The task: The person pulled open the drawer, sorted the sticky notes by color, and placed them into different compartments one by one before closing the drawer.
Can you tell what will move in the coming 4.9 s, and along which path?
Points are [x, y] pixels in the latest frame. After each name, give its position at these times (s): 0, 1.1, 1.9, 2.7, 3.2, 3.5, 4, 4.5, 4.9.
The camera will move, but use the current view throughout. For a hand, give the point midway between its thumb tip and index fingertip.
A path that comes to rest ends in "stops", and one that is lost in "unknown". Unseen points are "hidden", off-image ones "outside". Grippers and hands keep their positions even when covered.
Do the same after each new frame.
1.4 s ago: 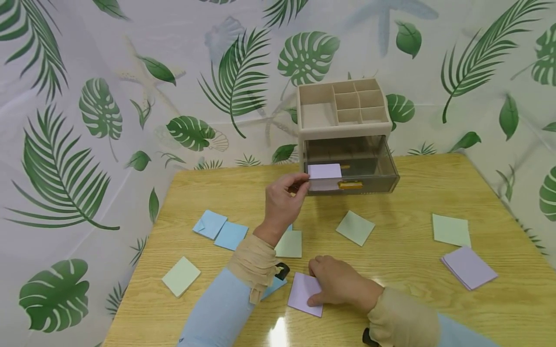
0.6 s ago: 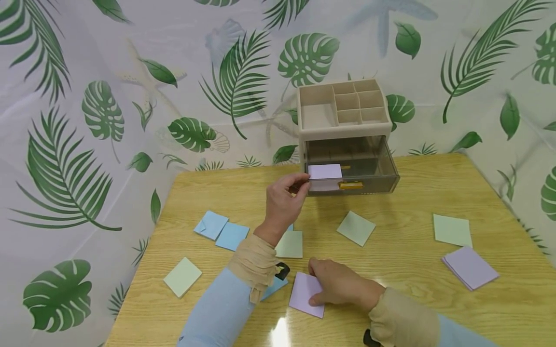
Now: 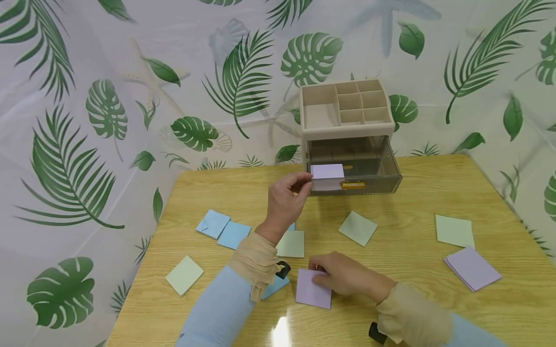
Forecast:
purple sticky note pad: [314, 288] [329, 229] [345, 171] [361, 148] [368, 148] [363, 159] [363, 166] [365, 169] [367, 170]
right hand: [318, 269] [333, 211] [354, 155] [372, 140] [375, 139] [369, 148] [366, 160] stops

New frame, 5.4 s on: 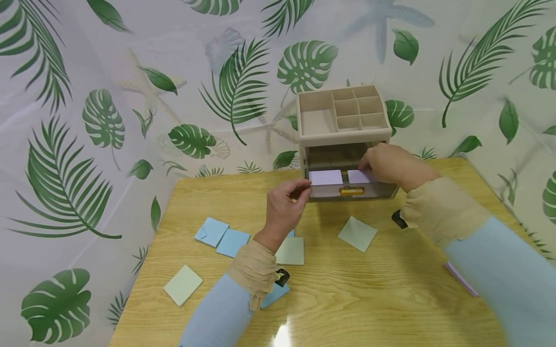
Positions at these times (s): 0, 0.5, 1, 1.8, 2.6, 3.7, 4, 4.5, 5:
purple sticky note pad: [462, 280] [462, 280] [462, 280] [469, 273] [468, 274] [414, 270] [396, 272] [378, 277] [377, 277]
right hand: [364, 171] [365, 168] [417, 179] [460, 254] [458, 258] [408, 257] [392, 259] [375, 264] [374, 263]

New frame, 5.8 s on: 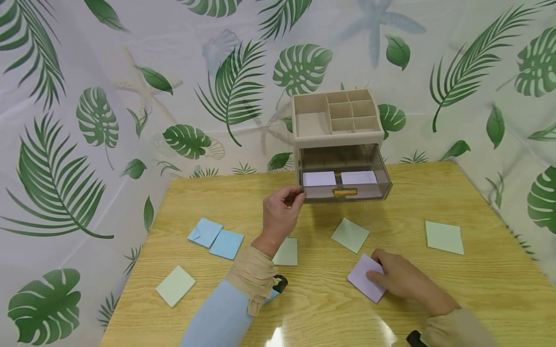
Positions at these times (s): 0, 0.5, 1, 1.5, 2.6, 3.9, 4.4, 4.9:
purple sticky note pad: [369, 278] [365, 269] [370, 249] [384, 221] [361, 159] [359, 171] stops
right hand: [368, 262] [364, 251] [372, 235] [385, 207] [364, 151] [354, 166] [358, 168] [357, 170]

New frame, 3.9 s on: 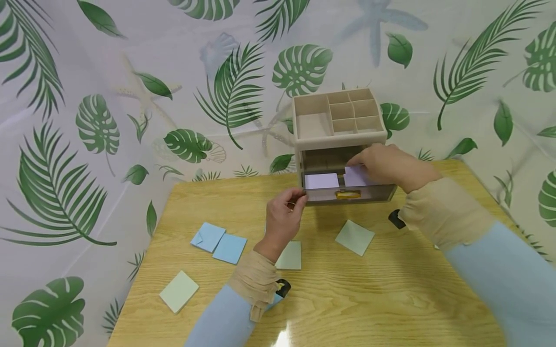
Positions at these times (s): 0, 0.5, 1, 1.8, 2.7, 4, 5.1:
translucent drawer with gold handle: [347, 182] [347, 182] [347, 182] [347, 182] [346, 182] [342, 167] [340, 157]
left hand: [313, 193] [313, 193] [314, 194] [305, 197] [312, 199] [311, 182] [308, 170]
right hand: [357, 167] [360, 169] [360, 171] [407, 185] [390, 199] [382, 175] [380, 162]

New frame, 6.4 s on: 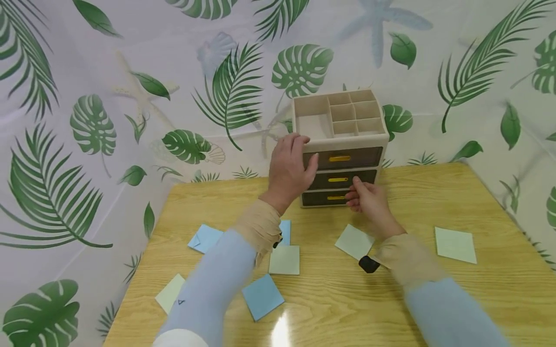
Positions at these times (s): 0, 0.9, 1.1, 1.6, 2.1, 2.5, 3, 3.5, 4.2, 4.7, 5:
translucent drawer with gold handle: [339, 179] [338, 180] [339, 179] [339, 184] [342, 193] [343, 200] [345, 204] stops
right hand: [354, 183] [339, 181] [341, 179] [341, 185] [344, 199] [346, 210] [348, 216] [348, 219] [347, 219] [351, 234] [358, 234]

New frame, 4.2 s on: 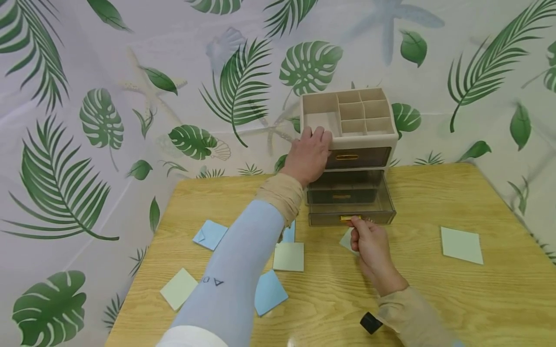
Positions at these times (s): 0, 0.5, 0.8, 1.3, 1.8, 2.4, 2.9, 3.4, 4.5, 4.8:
pale green sticky note pad: [348, 241] [348, 241] [358, 241] [358, 241] [359, 241] [363, 248] [366, 257] [364, 249] [346, 234] [348, 236]
left hand: [332, 149] [332, 149] [332, 149] [332, 149] [332, 149] [330, 150] [319, 201] [321, 208] [344, 244] [337, 241]
right hand: [353, 218] [356, 233] [364, 233] [366, 236] [366, 237] [371, 236] [372, 236] [374, 233] [364, 232] [360, 234]

